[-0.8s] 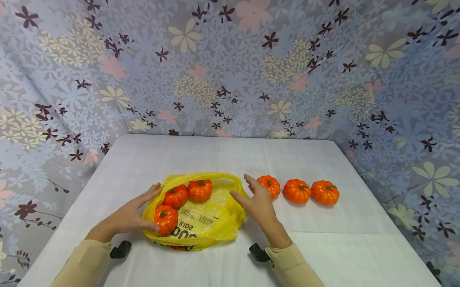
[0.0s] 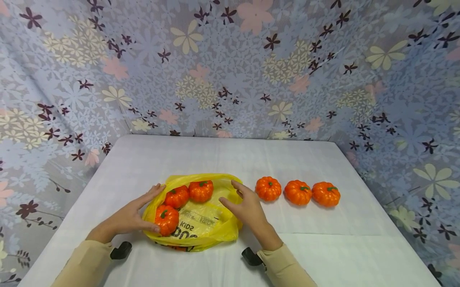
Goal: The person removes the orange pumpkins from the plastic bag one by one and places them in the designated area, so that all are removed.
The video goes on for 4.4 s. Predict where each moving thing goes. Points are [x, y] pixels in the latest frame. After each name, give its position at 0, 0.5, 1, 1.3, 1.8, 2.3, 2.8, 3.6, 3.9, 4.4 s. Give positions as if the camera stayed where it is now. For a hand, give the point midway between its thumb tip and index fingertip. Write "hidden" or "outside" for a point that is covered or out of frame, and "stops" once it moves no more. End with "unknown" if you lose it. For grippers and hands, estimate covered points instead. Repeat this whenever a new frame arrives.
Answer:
small orange pumpkin: [201, 191] [201, 191] [201, 191] [201, 191] [201, 191] [201, 191] [201, 190] [203, 194] [205, 191] [215, 188]
right hand: [232, 190] [230, 190] [224, 192] [219, 192] [214, 191] [211, 190] [209, 189] [212, 194] [214, 191] [225, 189]

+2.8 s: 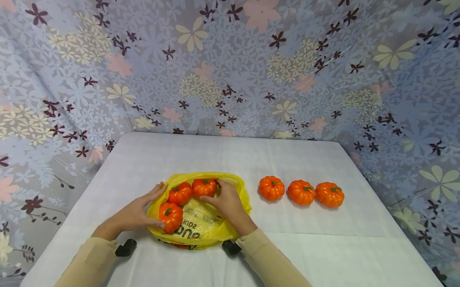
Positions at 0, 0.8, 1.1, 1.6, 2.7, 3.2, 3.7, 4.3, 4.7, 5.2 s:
small orange pumpkin: [204, 188] [207, 192] [208, 190] [218, 187] [264, 198] [285, 204] [312, 214] [339, 225] stops
right hand: [213, 188] [216, 193] [218, 190] [228, 188] [273, 199] [294, 205] [322, 216] [350, 226] [351, 230] [357, 209]

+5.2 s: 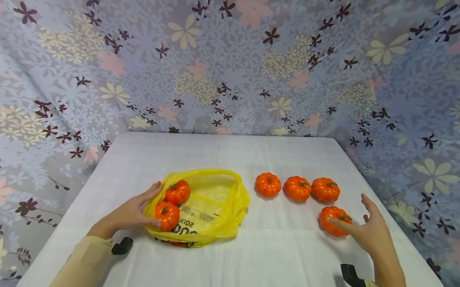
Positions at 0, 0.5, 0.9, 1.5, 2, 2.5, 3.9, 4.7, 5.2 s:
right hand: [352, 204] [341, 189] [326, 185] [294, 184] [262, 190] [238, 195] [202, 204] [186, 211] [180, 213]

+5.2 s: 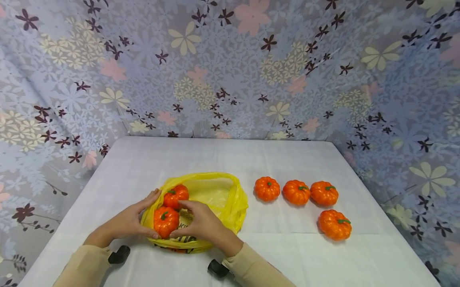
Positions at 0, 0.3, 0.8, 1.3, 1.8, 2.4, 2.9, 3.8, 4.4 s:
small orange pumpkin: [166, 222] [166, 222] [166, 222] [167, 222] [170, 222] [193, 202] [218, 194] [268, 204] [291, 217]
right hand: [179, 217] [175, 220] [173, 221] [176, 223] [181, 222] [204, 205] [230, 198] [278, 207] [301, 220]

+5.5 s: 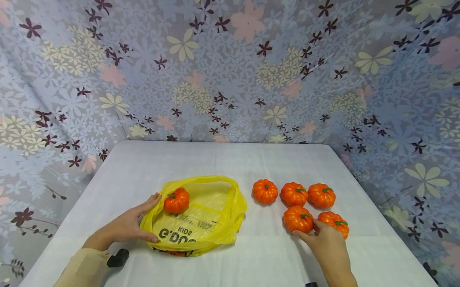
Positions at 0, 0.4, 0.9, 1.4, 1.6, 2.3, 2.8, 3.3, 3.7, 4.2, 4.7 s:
right hand: [307, 227] [311, 218] [307, 206] [295, 201] [285, 200] [249, 194] [231, 196] [216, 195] [207, 197] [199, 199] [189, 202]

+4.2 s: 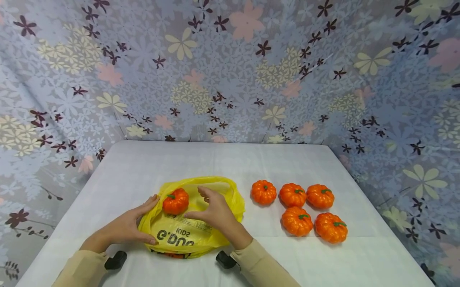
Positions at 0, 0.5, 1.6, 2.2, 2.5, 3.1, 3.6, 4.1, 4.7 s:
small orange pumpkin: [175, 202] [175, 202] [175, 204] [179, 205] [183, 204] [200, 195] [222, 193] [242, 198] [257, 206]
right hand: [197, 200] [188, 203] [183, 205] [187, 205] [191, 204] [209, 195] [232, 194] [250, 199] [265, 209]

